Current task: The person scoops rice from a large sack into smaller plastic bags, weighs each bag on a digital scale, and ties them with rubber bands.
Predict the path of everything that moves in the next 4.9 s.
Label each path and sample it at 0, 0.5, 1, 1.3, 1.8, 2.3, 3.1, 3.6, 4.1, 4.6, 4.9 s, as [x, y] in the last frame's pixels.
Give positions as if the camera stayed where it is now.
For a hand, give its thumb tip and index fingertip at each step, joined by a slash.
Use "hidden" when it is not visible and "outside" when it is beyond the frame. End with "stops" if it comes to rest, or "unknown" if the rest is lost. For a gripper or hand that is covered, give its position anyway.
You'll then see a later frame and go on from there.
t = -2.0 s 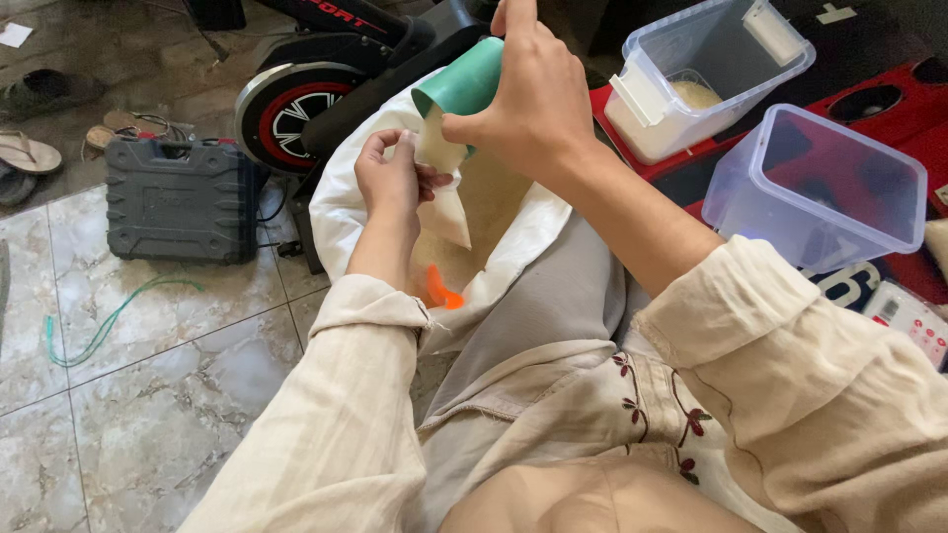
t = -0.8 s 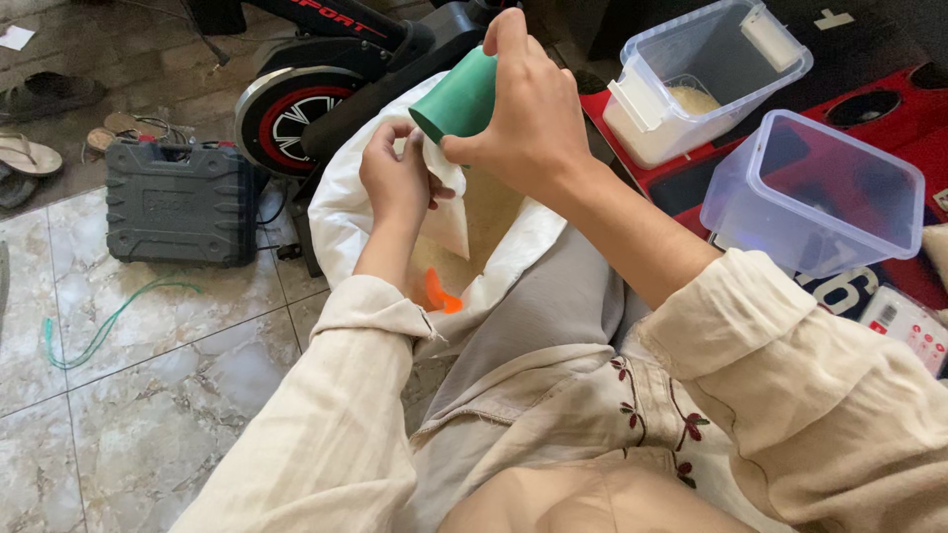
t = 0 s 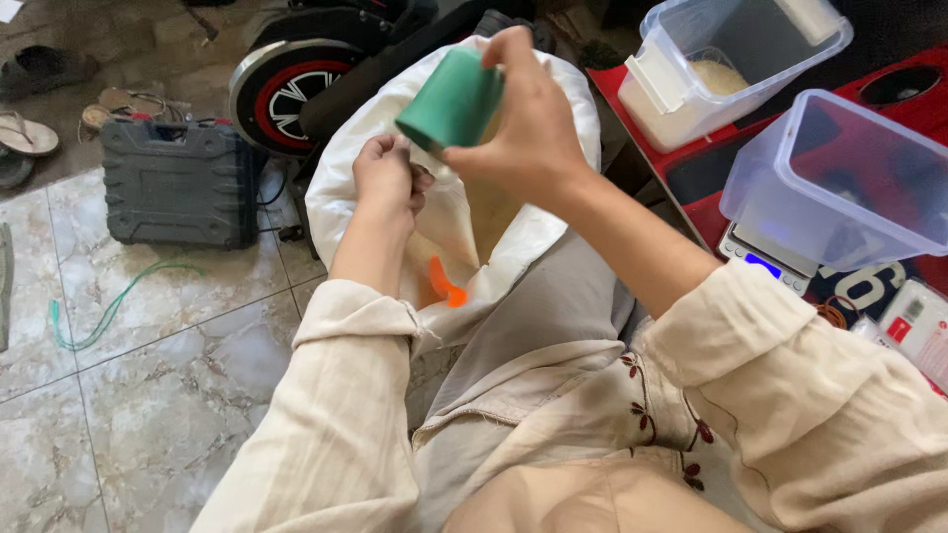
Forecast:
green plastic cup: [449, 104] [487, 173] [460, 242] [462, 236] [469, 152] [444, 109] [435, 109] [467, 84] [482, 232] stops
clear plastic bag of rice: [441, 219] [411, 204] [399, 203] [402, 204] [407, 209] [433, 210] [440, 221] [440, 221] [428, 202] stops
left hand: [401, 136]/[408, 139] [374, 146]/[378, 151] [363, 155]/[368, 162] [366, 154]/[370, 163] [373, 152]/[377, 157] [387, 138]/[394, 143] [393, 136]/[396, 142] [395, 128]/[398, 132] [396, 120]/[401, 128] [396, 128]/[400, 134] [403, 132]/[403, 141]
right hand: [451, 150]/[492, 65] [479, 181]/[523, 137] [478, 255]/[460, 207] [457, 235]/[469, 193] [476, 139]/[522, 109] [439, 143]/[482, 55] [436, 152]/[468, 61] [461, 131]/[505, 46] [462, 163]/[472, 174] [458, 145]/[461, 155] [446, 174]/[459, 191]

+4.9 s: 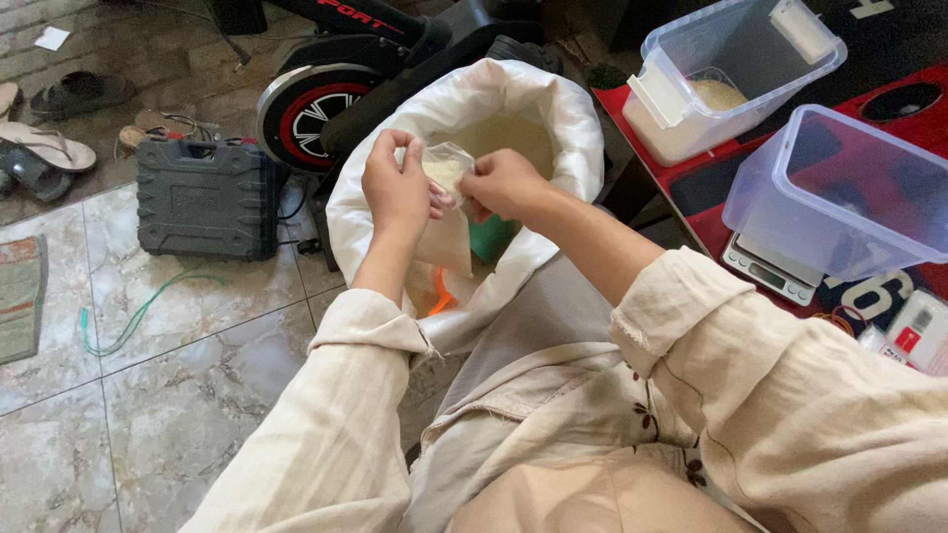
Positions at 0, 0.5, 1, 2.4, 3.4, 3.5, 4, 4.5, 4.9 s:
clear plastic bag of rice: [447, 203] [452, 186] [471, 172] outside [852, 182] [850, 177] [867, 174] [883, 170] [865, 183]
left hand: [420, 139]/[419, 148] [411, 135]/[402, 145] [460, 113]/[447, 119] outside [800, 166]/[793, 150] [796, 170]/[794, 151] [810, 156]/[786, 132] [807, 150]/[786, 133] [810, 147]/[791, 137]
right hand: [460, 179]/[471, 197] [493, 152]/[498, 174] [489, 181]/[499, 150] outside outside outside outside outside outside

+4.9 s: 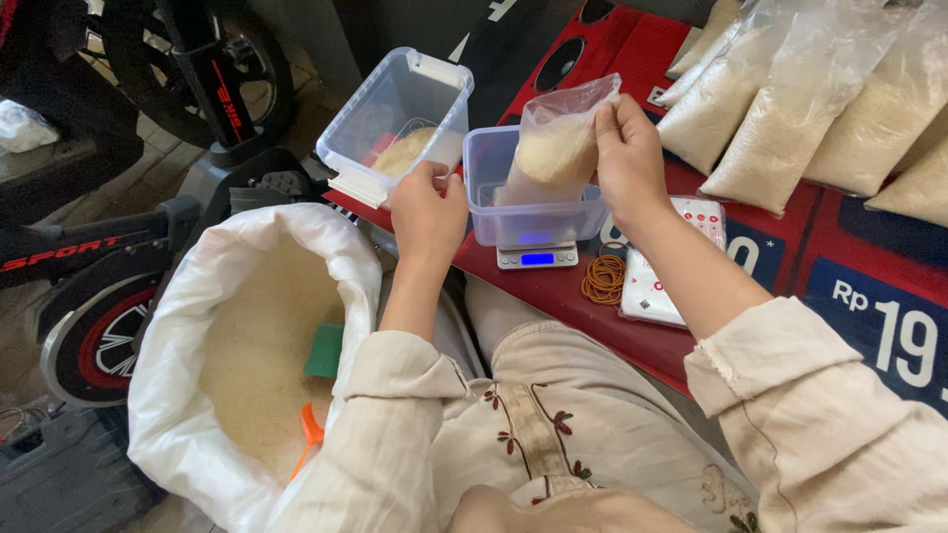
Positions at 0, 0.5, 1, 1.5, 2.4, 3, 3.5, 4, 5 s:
clear plastic bag of rice: [554, 150] [554, 156] [557, 154] [575, 153] [575, 153] [575, 153] [575, 153] [575, 153] [534, 141]
orange plastic scoop: [311, 434] [311, 434] [311, 434] [308, 416] [303, 384] [268, 303] [279, 313] [474, 113] [573, 107]
left hand: [454, 177]/[444, 172] [493, 133]/[484, 138] [547, 93]/[538, 97] [381, 172]/[376, 172] [267, 401]/[261, 407] [290, 346]/[314, 342] [236, 357]/[283, 364] [392, 206]/[389, 208] [488, 155]/[499, 134]
right hand: [603, 105]/[586, 119] [605, 136]/[603, 123] [600, 122]/[632, 115] [441, 183]/[456, 182] [267, 358]/[283, 354] [285, 330]/[307, 329] [314, 326]/[338, 322] [544, 154]/[549, 163] [625, 126]/[623, 113]

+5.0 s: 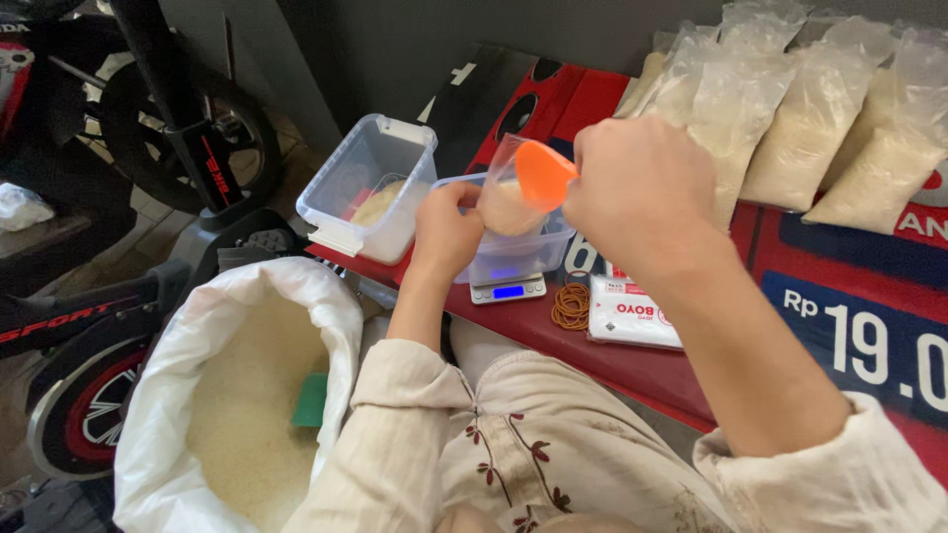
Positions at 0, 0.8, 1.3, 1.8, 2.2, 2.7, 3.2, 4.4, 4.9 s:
clear plastic bag of rice: [512, 200] [509, 197] [511, 201] [512, 212] [508, 231] [508, 231] [508, 231] [508, 231] [519, 209]
orange plastic scoop: [544, 173] [530, 193] [531, 185] [543, 185] [543, 182] [411, 266] [260, 409] [560, 197] [540, 209]
left hand: [472, 214]/[481, 195] [474, 186]/[477, 177] [482, 178]/[486, 166] [495, 177]/[486, 185] [438, 159]/[444, 176] [298, 241]/[316, 252] [162, 417]/[184, 425] [460, 260]/[443, 225] [503, 251]/[496, 214]
right hand: [590, 188]/[588, 176] [578, 200]/[585, 218] [588, 199]/[592, 215] [609, 198]/[613, 213] [619, 195]/[620, 205] [504, 249]/[509, 257] [333, 378]/[340, 370] [637, 225]/[642, 222] [579, 220]/[585, 211]

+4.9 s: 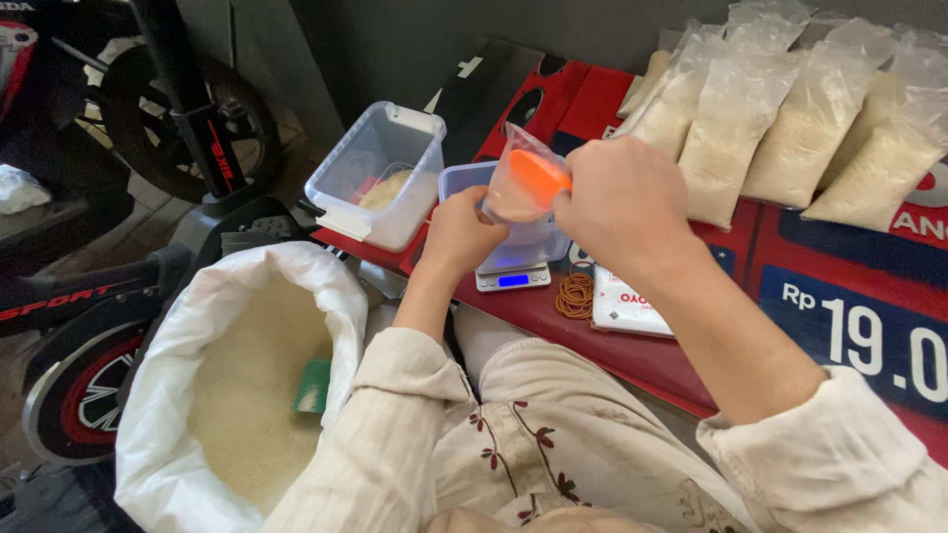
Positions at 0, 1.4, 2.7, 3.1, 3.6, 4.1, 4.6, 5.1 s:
orange plastic scoop: [538, 175] [564, 175] [578, 174] [557, 170] [569, 173] [589, 170] [594, 159] [576, 162]
left hand: [501, 231]/[494, 196] [496, 223]/[484, 172] [454, 246]/[441, 205] [458, 248]/[444, 205] [455, 247]/[443, 205] [462, 249]/[451, 206] stops
right hand: [573, 194]/[580, 188] [635, 198]/[637, 215] [650, 189]/[652, 203] [619, 180]/[623, 180] [636, 191]/[638, 202] [671, 195]/[662, 203] [675, 186]/[668, 195] [648, 183]/[648, 196]

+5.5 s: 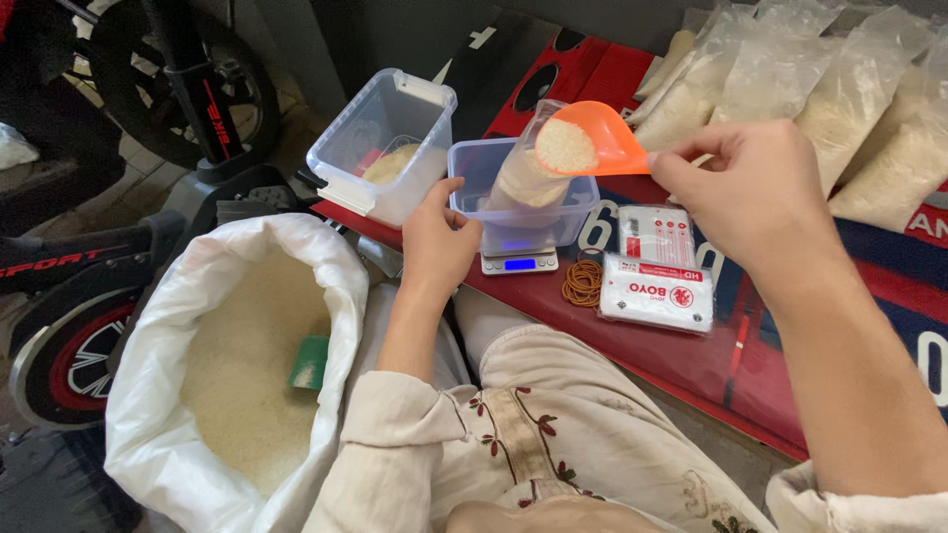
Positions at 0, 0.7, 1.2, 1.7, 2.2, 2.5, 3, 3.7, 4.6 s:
orange plastic scoop: [587, 141] [595, 138] [611, 136] [469, 169] [272, 362] [256, 374] [332, 255] [552, 166] [462, 169]
left hand: [471, 226]/[460, 179] [471, 227]/[458, 181] [474, 229]/[464, 181] [375, 244]/[350, 205] [210, 382]/[193, 370] [214, 387]/[198, 377] [270, 295]/[258, 282] [423, 207]/[417, 195] [340, 240]/[336, 230]
right hand: [663, 167]/[667, 167] [672, 160]/[674, 169] [701, 166]/[698, 174] [555, 196]/[555, 201] [310, 356]/[324, 351] [301, 371]/[292, 368] [405, 279]/[412, 280] [587, 186]/[609, 180] [554, 192]/[556, 196]

